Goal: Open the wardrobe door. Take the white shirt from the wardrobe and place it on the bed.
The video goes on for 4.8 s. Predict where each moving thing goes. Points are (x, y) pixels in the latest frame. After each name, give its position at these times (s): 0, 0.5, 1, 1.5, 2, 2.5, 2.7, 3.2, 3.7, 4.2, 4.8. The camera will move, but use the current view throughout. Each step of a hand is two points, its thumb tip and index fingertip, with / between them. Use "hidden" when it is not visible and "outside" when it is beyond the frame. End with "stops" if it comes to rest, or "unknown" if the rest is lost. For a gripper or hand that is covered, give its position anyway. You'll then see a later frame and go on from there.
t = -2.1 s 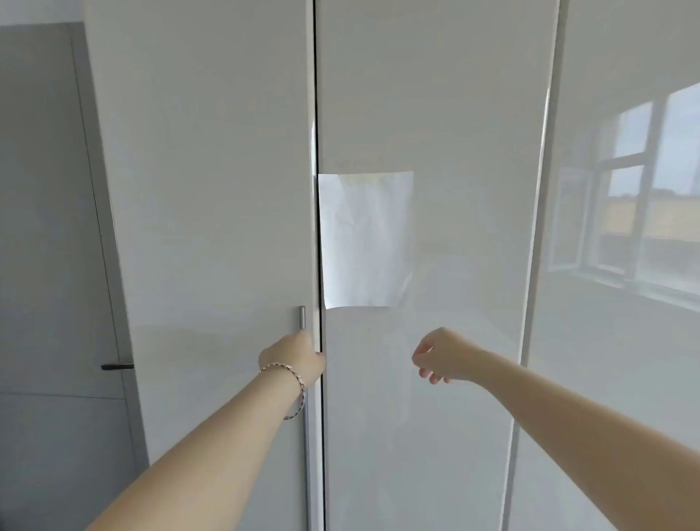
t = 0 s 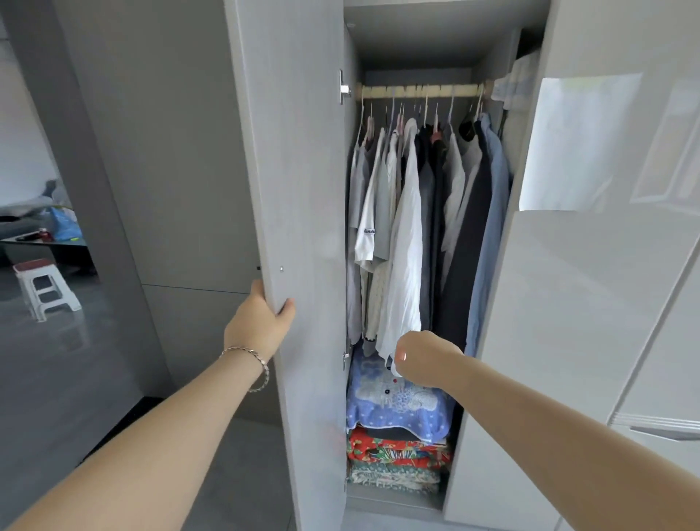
glossy grey wardrobe door: (301, 252) (254, 106) stops
white collared shirt on hanger: (405, 252) (405, 252) (405, 252) (405, 252) (411, 182) (418, 186) (428, 193) (488, 258) outside hidden hidden
left hand: (288, 296)/(273, 287) (333, 346)/(328, 353) (445, 248)/(444, 251) (381, 153)/(376, 161) (370, 147)/(368, 151) (368, 147)/(369, 155) (375, 152)/(374, 160) (454, 208)/(452, 216) outside outside unknown
right hand: (402, 356)/(403, 363) (476, 334)/(477, 340) (529, 269)/(539, 273) (436, 142)/(435, 150) (410, 132)/(410, 134) (414, 109)/(413, 110) (426, 117)/(424, 116) (541, 189)/(530, 188) outside unknown

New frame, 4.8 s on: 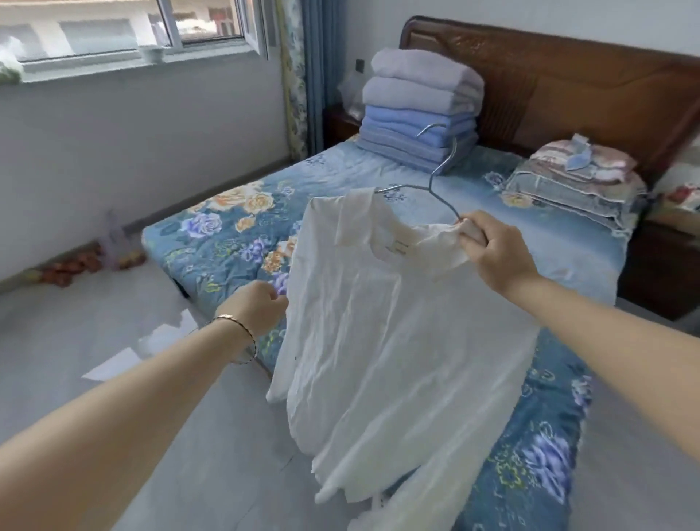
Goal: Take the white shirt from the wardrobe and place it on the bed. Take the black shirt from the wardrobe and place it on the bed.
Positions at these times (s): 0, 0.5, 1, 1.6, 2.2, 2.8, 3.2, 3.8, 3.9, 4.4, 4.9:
white collared shirt on hanger: (399, 350) (428, 355) (424, 394) (307, 334) stops
left hand: (275, 296)/(269, 315) (380, 271)/(382, 278) (405, 293)/(408, 298) (382, 292)/(379, 298) (46, 371)/(48, 379) unknown
right hand: (455, 233)/(450, 231) (498, 241)/(497, 243) (498, 300)/(499, 302) (428, 302)/(427, 307) (141, 340)/(143, 341) unknown

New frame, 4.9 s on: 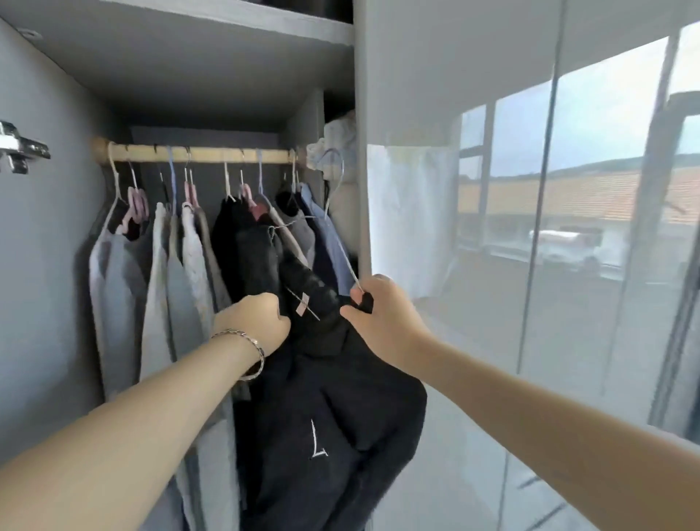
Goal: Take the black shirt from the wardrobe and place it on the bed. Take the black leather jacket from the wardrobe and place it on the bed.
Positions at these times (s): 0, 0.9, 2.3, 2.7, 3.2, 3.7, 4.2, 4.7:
left hand: (278, 312)/(274, 318) outside unknown

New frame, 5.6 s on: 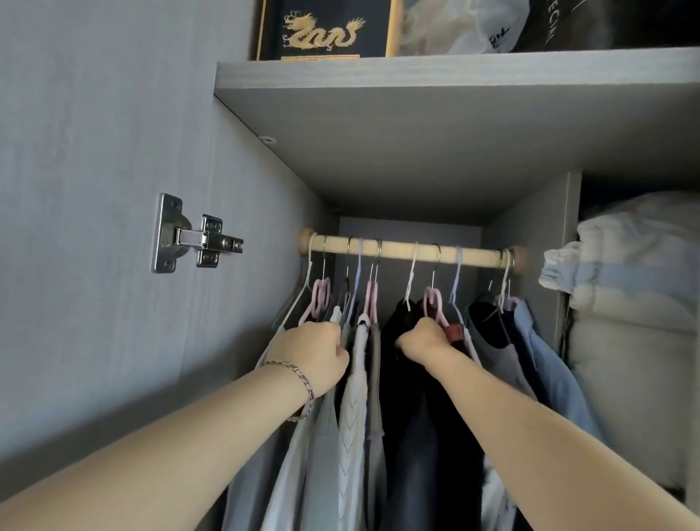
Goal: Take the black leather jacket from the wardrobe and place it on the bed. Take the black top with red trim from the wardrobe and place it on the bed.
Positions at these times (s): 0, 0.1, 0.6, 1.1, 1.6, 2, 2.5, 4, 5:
black leather jacket on hanger: (416, 432) (412, 424) (462, 509) hidden hidden hidden hidden hidden hidden
left hand: (335, 339)/(333, 346) (336, 338)/(334, 346) (366, 350)/(361, 361) outside unknown
right hand: (404, 342)/(405, 341) (410, 337)/(410, 333) (459, 338)/(459, 331) unknown

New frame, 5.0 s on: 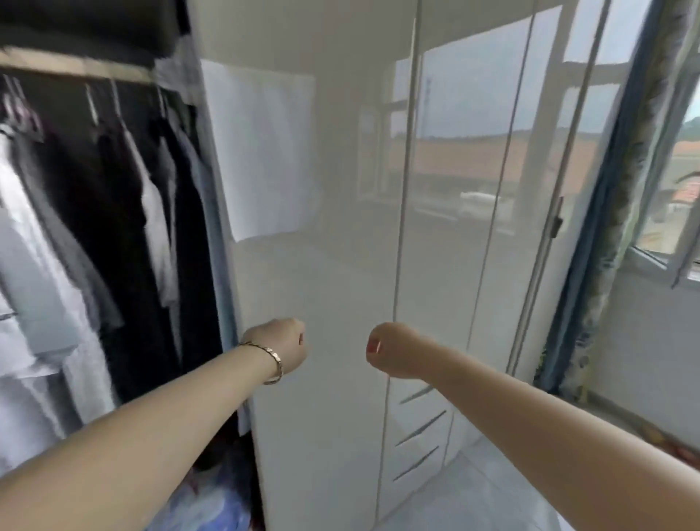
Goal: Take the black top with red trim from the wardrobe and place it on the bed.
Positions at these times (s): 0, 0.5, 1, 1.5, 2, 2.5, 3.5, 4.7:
black top with red trim on pink hanger: (126, 285) (126, 285) (126, 229) (111, 223) (209, 325) (385, 479) hidden hidden
left hand: (294, 335)/(298, 346) (77, 236)/(80, 246) outside outside (120, 259)/(122, 265) (297, 357)/(296, 367) unknown
right hand: (374, 349)/(370, 353) (163, 208)/(162, 220) (88, 144)/(91, 150) (57, 127)/(73, 134) (181, 246)/(198, 245) (378, 382)/(407, 387) unknown

